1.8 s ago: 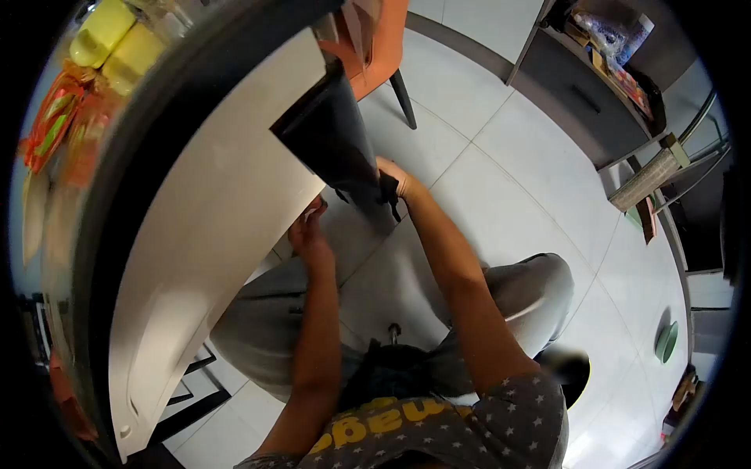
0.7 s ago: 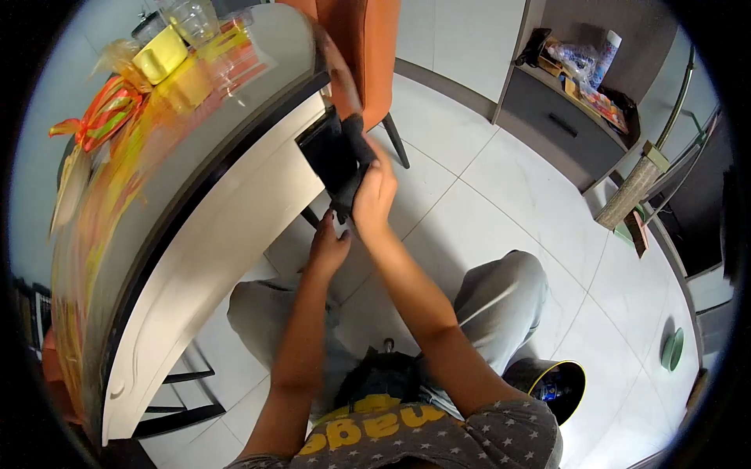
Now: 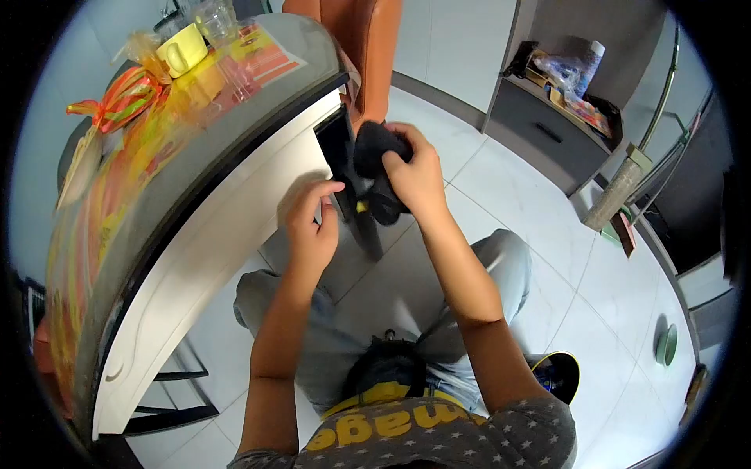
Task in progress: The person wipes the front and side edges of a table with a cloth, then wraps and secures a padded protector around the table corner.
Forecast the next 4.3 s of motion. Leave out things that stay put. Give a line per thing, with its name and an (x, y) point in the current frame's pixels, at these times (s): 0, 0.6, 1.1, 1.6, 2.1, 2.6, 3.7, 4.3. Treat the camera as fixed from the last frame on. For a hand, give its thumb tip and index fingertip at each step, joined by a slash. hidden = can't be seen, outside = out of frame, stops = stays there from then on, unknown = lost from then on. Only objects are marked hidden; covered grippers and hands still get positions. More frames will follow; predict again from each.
dark gray cloth: (379, 168) (410, 184) (397, 157) (401, 153) (419, 188) (417, 165) (390, 110) (373, 130)
left hand: (325, 198)/(337, 184) (395, 191)/(384, 149) (386, 168)/(389, 144) (395, 179)/(376, 155) (413, 200)/(399, 192) (410, 178)/(397, 177) (387, 117)/(371, 109) (355, 138)/(338, 133)
right hand: (389, 152)/(389, 126) (414, 185)/(409, 157) (408, 141)/(402, 143) (391, 135)/(392, 119) (396, 169)/(384, 167) (439, 160)/(411, 130) (354, 96)/(347, 82) (371, 120)/(349, 95)

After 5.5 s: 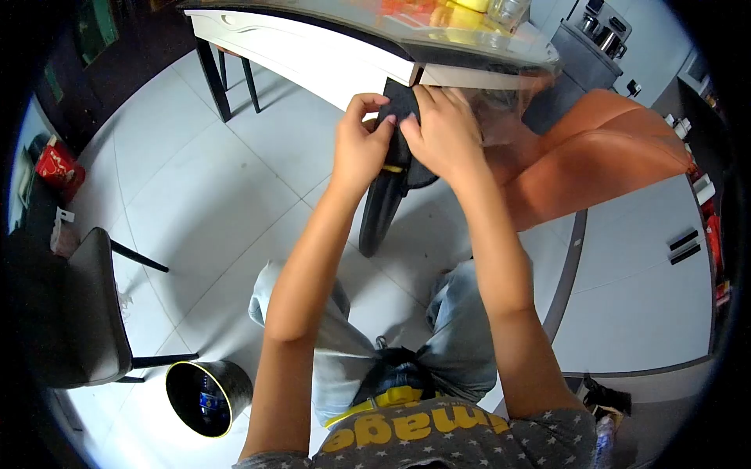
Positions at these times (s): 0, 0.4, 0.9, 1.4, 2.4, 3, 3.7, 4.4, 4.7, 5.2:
dark gray cloth: (400, 135) (398, 127) (400, 131) (407, 134) (384, 118) (404, 142) (442, 166) (418, 201) (426, 213) (400, 169)
left hand: (390, 118)/(382, 99) (386, 108)/(378, 91) (383, 117)/(376, 101) (392, 121)/(384, 107) (370, 119)/(365, 106) (391, 146)/(386, 137) (435, 167)/(419, 156) (409, 193)/(401, 182) (404, 215)/(398, 202) (380, 203)/(370, 196)
right hand: (410, 115)/(417, 91) (401, 101)/(418, 106) (406, 109)/(411, 94) (416, 113)/(415, 84) (390, 109)/(401, 81) (411, 128)/(398, 111) (470, 148)/(473, 121) (436, 179)/(433, 160) (446, 195)/(443, 174) (391, 172)/(382, 156)

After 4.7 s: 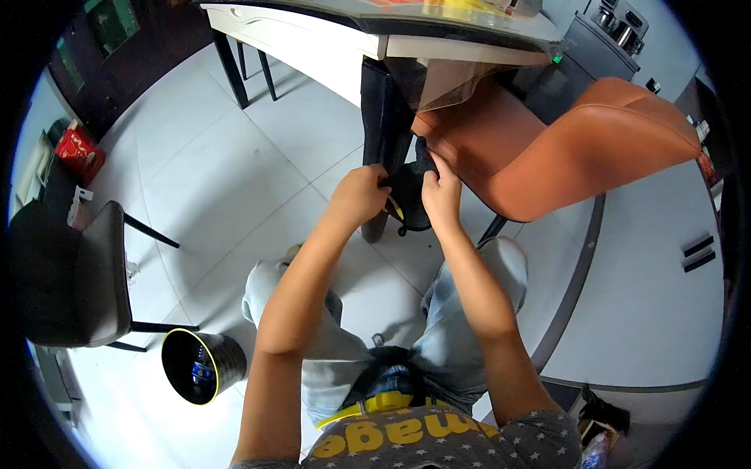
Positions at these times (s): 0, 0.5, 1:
dark gray cloth: (410, 190) (383, 144) (383, 223)
left hand: (386, 190)/(382, 178) (363, 178)/(355, 171) (362, 219)/(359, 214)
right hand: (432, 172)/(429, 152) (373, 147)/(362, 130) (385, 203)/(374, 198)

